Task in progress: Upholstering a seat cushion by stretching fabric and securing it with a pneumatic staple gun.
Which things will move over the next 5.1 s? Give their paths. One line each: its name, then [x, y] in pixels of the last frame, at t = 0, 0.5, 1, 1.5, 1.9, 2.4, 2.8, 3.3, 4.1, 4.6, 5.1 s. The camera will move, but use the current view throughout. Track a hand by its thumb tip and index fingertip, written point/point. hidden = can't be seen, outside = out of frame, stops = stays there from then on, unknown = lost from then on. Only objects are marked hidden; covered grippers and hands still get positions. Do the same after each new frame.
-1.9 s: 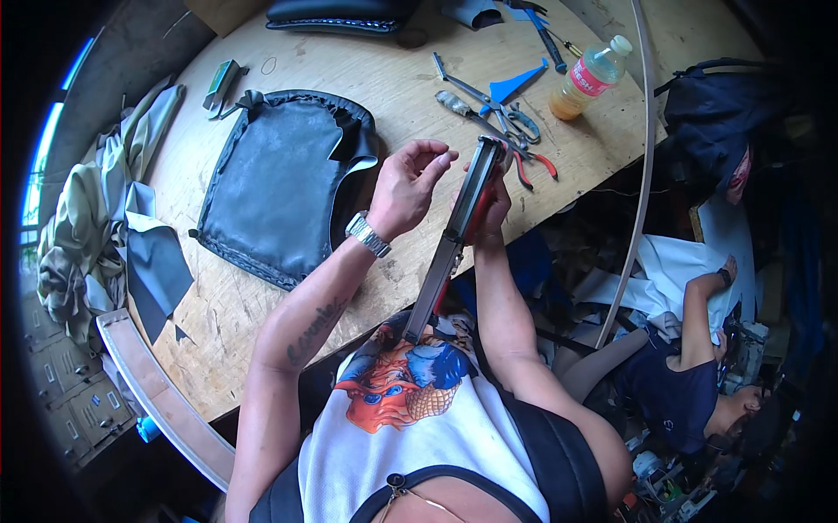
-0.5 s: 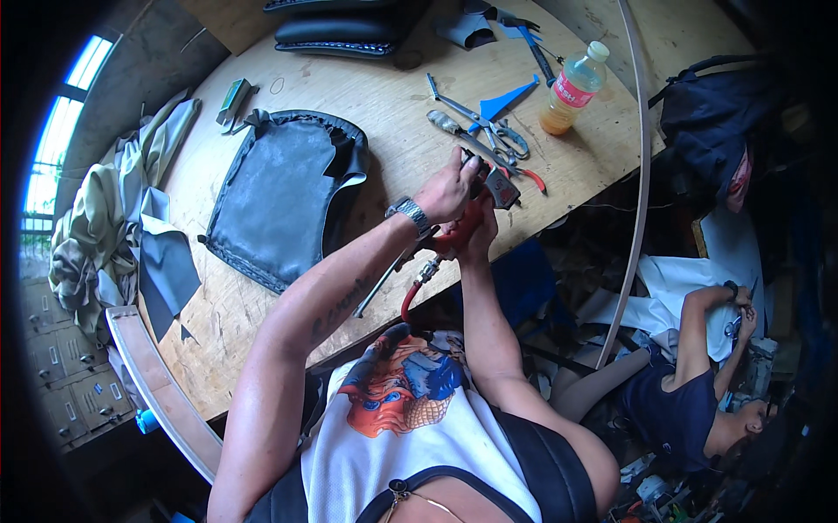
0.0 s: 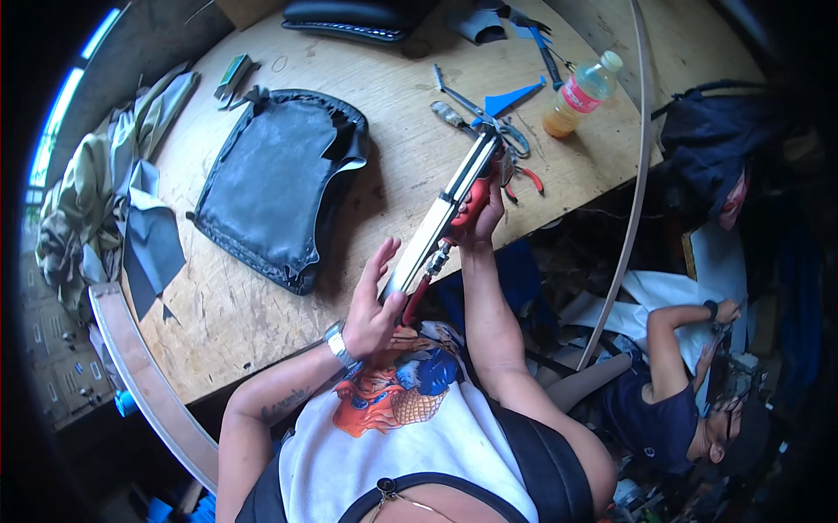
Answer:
red pneumatic staple gun: [461, 199] [407, 166] [366, 135] [331, 132] [319, 135] [328, 127] [295, 124] [273, 131] [267, 135] [307, 143] [306, 145]
small metal magazine latch: hidden hidden [374, 230] [386, 279] [338, 263] [356, 271] [356, 250] [355, 252] [346, 260] [365, 251] [363, 248]
left hand: [407, 296]/[390, 240] [378, 182]/[402, 183] [319, 152]/[358, 160] [289, 151]/[332, 156] [292, 174]/[323, 166] [263, 160]/[314, 158] [241, 180]/[294, 166] [226, 202]/[282, 172] [213, 191]/[271, 163] [248, 165]/[309, 162] [299, 165]/[316, 165]
right hand: [506, 175]/[476, 179] [423, 135]/[408, 151] [368, 238]/[381, 235] [387, 279]/[394, 280] [339, 270]/[346, 264] [359, 277]/[370, 280] [357, 254]/[369, 256] [363, 245]/[374, 239] [349, 257]/[351, 240] [328, 266]/[371, 224] [329, 264]/[371, 223]

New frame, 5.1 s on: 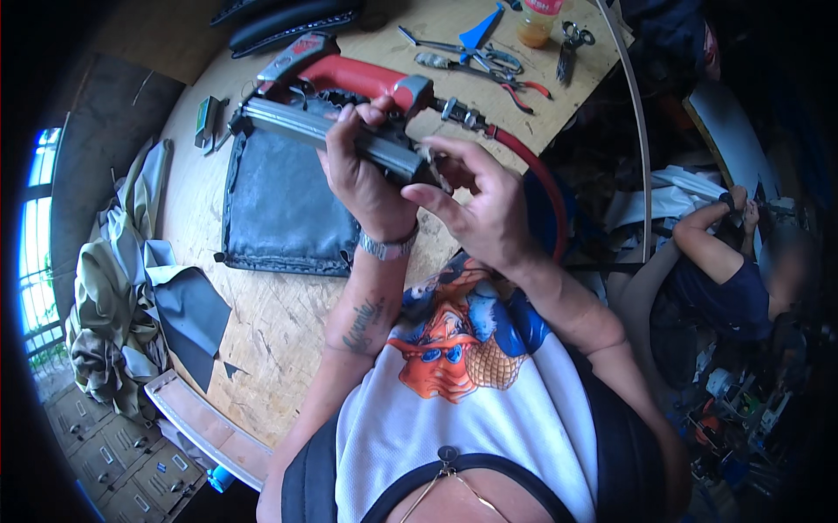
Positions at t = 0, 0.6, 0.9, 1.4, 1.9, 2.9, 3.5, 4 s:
red pneumatic staple gun: [334, 95] [328, 87] [336, 95] [448, 117] [522, 141] [469, 208] [444, 223] [432, 221]
black vinyl seat cushion: [285, 194] [285, 194] [285, 194] [285, 194] [285, 194] [317, 215] [315, 231] [319, 235]
left hand: [334, 116]/[350, 112] [324, 110]/[349, 103] [351, 114]/[355, 96] [478, 142]/[460, 124] [485, 194]/[460, 177] [403, 224]/[390, 224] [384, 232]/[374, 236] [387, 233]/[379, 236]
right hand: [406, 193]/[430, 144] [433, 169]/[434, 152] [420, 181]/[437, 140] [489, 202]/[489, 195] [540, 136]/[514, 133] [471, 238]/[475, 227] [462, 258]/[447, 226] [458, 241]/[438, 226]

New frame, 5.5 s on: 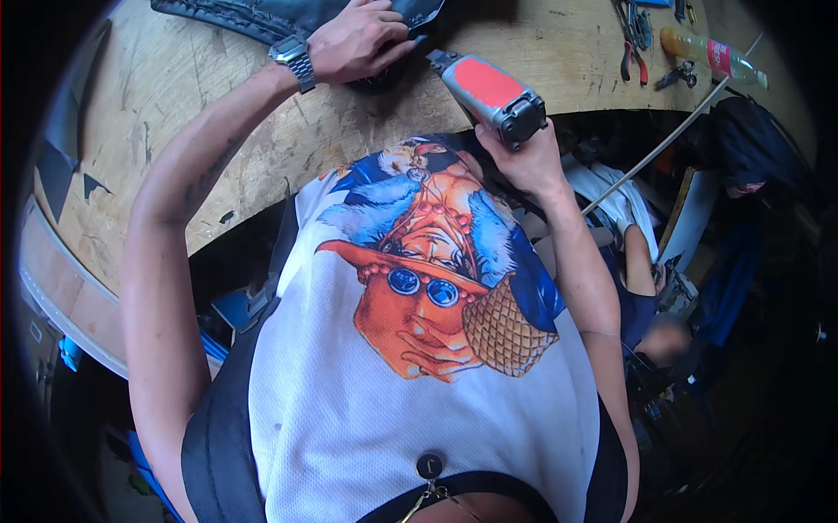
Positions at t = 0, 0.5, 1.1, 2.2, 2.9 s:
red pneumatic staple gun: [488, 94] [451, 75] [548, 96] [492, 80] [536, 63]
black vinyl seat cushion: [314, 10] [302, 24] outside stops
left hand: [426, 49]/[405, 45] [389, 42]/[371, 42] [395, 24]/[382, 23] [416, 25]/[391, 24] [431, 13]/[405, 16]
right hand: [478, 136]/[482, 115] [459, 121]/[462, 103] [525, 133]/[529, 129] [490, 123]/[492, 97] [520, 103]/[522, 79]

